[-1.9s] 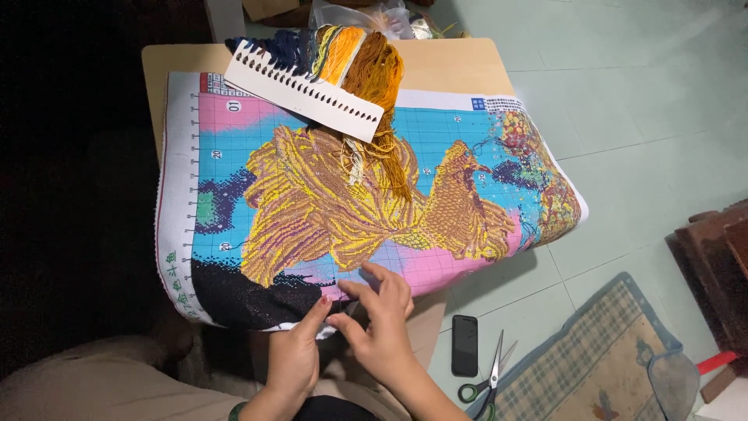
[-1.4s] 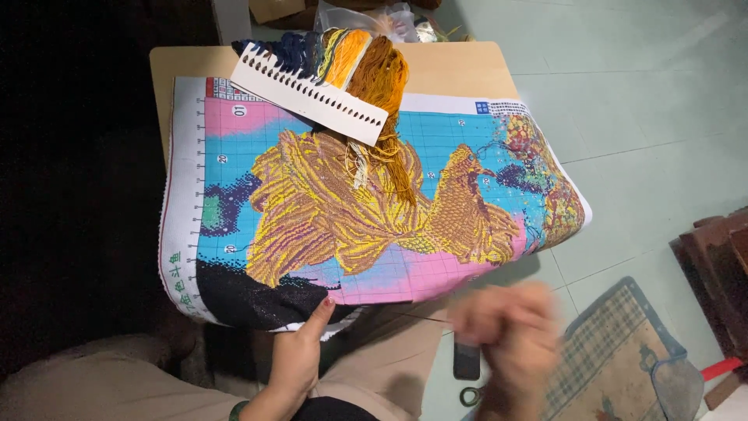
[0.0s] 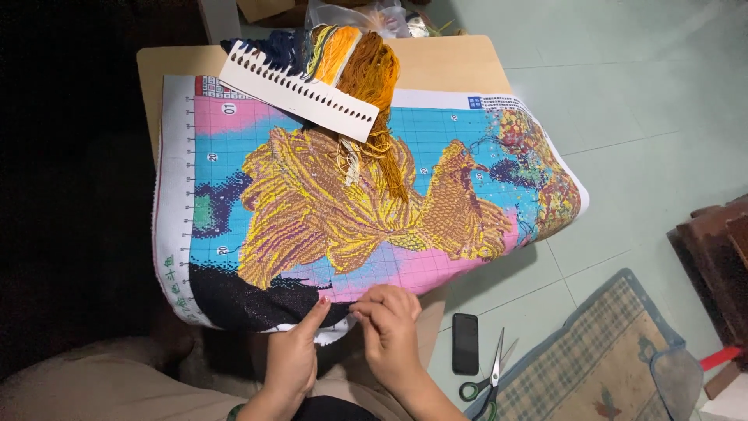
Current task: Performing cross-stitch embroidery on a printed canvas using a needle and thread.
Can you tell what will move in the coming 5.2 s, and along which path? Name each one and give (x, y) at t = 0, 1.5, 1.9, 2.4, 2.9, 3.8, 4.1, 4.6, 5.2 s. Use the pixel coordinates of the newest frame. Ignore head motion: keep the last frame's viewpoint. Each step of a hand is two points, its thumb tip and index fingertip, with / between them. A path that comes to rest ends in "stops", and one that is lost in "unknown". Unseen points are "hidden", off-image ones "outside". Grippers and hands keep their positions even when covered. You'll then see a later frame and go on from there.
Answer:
needle with black thread: (352, 312) (390, 303) (337, 316) (337, 317) (337, 317) (338, 317) (337, 317) (334, 319) (339, 311)
left hand: (322, 306)/(324, 298) (326, 312)/(328, 307) (325, 312)/(332, 311) (328, 312)/(330, 309) (329, 314)/(326, 304) (330, 314)/(319, 295) (330, 313)/(322, 295) (324, 309)/(327, 302) (329, 310)/(333, 304)
right hand: (357, 320)/(350, 315) (393, 316)/(387, 309) (344, 326)/(340, 317) (344, 325)/(340, 319) (344, 324)/(342, 318) (344, 323)/(344, 318) (345, 320)/(343, 317) (339, 322)/(337, 318) (345, 315)/(349, 314)

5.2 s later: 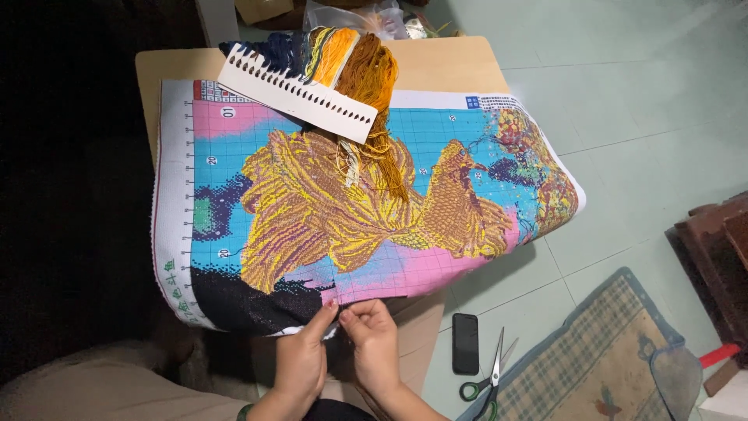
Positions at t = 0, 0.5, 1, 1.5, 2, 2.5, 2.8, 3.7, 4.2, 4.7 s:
needle with black thread: (339, 311) (346, 307) (453, 320) (602, 323) (334, 324) (338, 316) stops
left hand: (329, 311)/(333, 304) (327, 310)/(321, 289) (324, 307)/(319, 292) (318, 300)/(325, 298) (323, 309)/(329, 307) (327, 308)/(332, 307) (328, 308)/(330, 302) (327, 310)/(330, 304) (322, 309)/(328, 304) (326, 311)/(333, 307)
right hand: (345, 316)/(350, 315) (360, 312)/(358, 291) (515, 313)/(521, 310) (653, 318)/(645, 313) (343, 330)/(339, 323) (345, 322)/(343, 317) stops

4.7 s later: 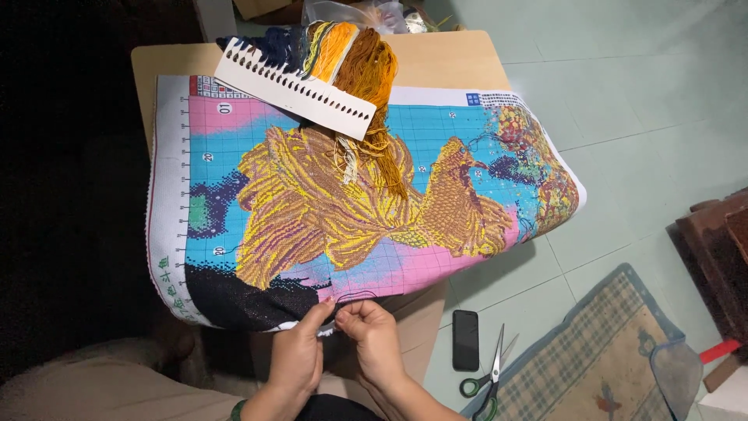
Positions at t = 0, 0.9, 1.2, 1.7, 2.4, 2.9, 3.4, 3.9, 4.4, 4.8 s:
needle with black thread: (335, 312) (346, 309) (366, 287) (352, 274) (594, 305) (334, 323) (317, 336) (332, 321) stops
left hand: (325, 308)/(332, 305) (328, 315)/(336, 313) (329, 315)/(322, 290) (332, 313)/(325, 293) (315, 306)/(315, 295) (313, 309)/(318, 303) (312, 305)/(323, 308) (318, 309)/(327, 314) stops
right hand: (341, 318)/(341, 316) (361, 334)/(370, 321) (368, 287)/(369, 269) (366, 288)/(366, 292) (648, 301)/(656, 302) (351, 323)/(344, 315) (330, 370)/(324, 374) (340, 326)/(336, 320) stops

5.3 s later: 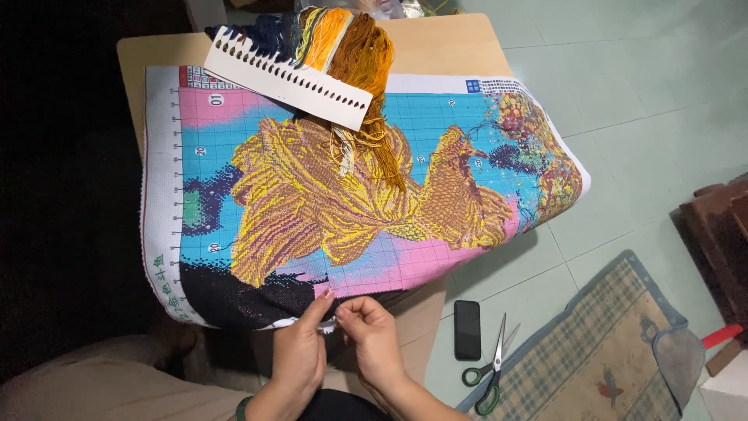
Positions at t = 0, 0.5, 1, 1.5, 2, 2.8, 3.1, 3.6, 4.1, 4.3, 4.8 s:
needle with black thread: (334, 310) (336, 305) (346, 297) (487, 309) (510, 299) (332, 309) stops
left hand: (324, 300)/(330, 297) (327, 300)/(333, 298) (317, 295)/(324, 294) (317, 293)/(324, 289) (314, 295)/(319, 285) (319, 300)/(327, 298) (321, 300)/(329, 302) (322, 297)/(326, 297) (321, 299)/(326, 298) stops
right hand: (341, 314)/(339, 313) (342, 308)/(342, 310) (358, 306)/(359, 285) (559, 299)/(547, 304) (542, 295)/(543, 286) (339, 312)/(336, 308) (340, 310)/(339, 308) stops

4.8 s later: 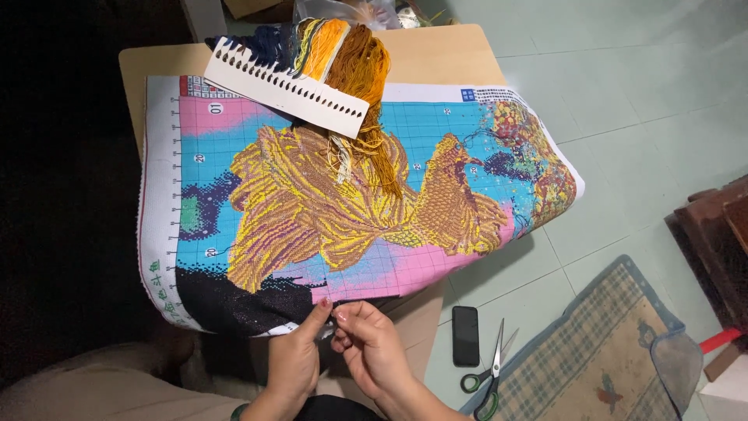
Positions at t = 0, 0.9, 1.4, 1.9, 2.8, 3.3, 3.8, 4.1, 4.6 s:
needle with black thread: (333, 315) (332, 316) (334, 314) (337, 300) (611, 298) (336, 320) stops
left hand: (322, 306)/(325, 310) (322, 310)/(327, 303) (319, 305)/(327, 302) (321, 308)/(322, 300) (315, 307)/(319, 295) (319, 308)/(327, 305) stops
right hand: (343, 316)/(341, 315) (338, 317)/(339, 317) (337, 331)/(338, 320) (332, 318)/(336, 283) (636, 284)/(640, 285) (346, 324)/(342, 317) (343, 321)/(340, 314) stops

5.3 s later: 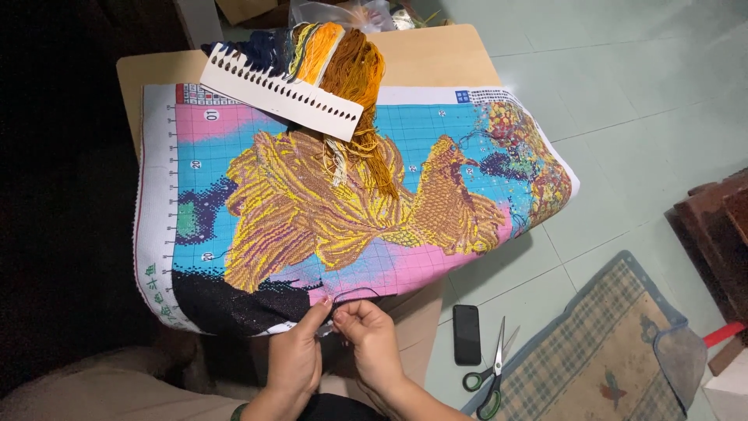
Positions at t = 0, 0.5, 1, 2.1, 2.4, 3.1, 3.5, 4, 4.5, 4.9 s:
needle with black thread: (333, 313) (336, 306) (340, 305) (343, 329) (334, 321) (335, 316) stops
right hand: (339, 317)/(337, 318) (346, 312)/(355, 305) (348, 305)/(349, 307) (357, 333)/(353, 327) (342, 326)/(339, 319) (343, 320)/(342, 315) stops

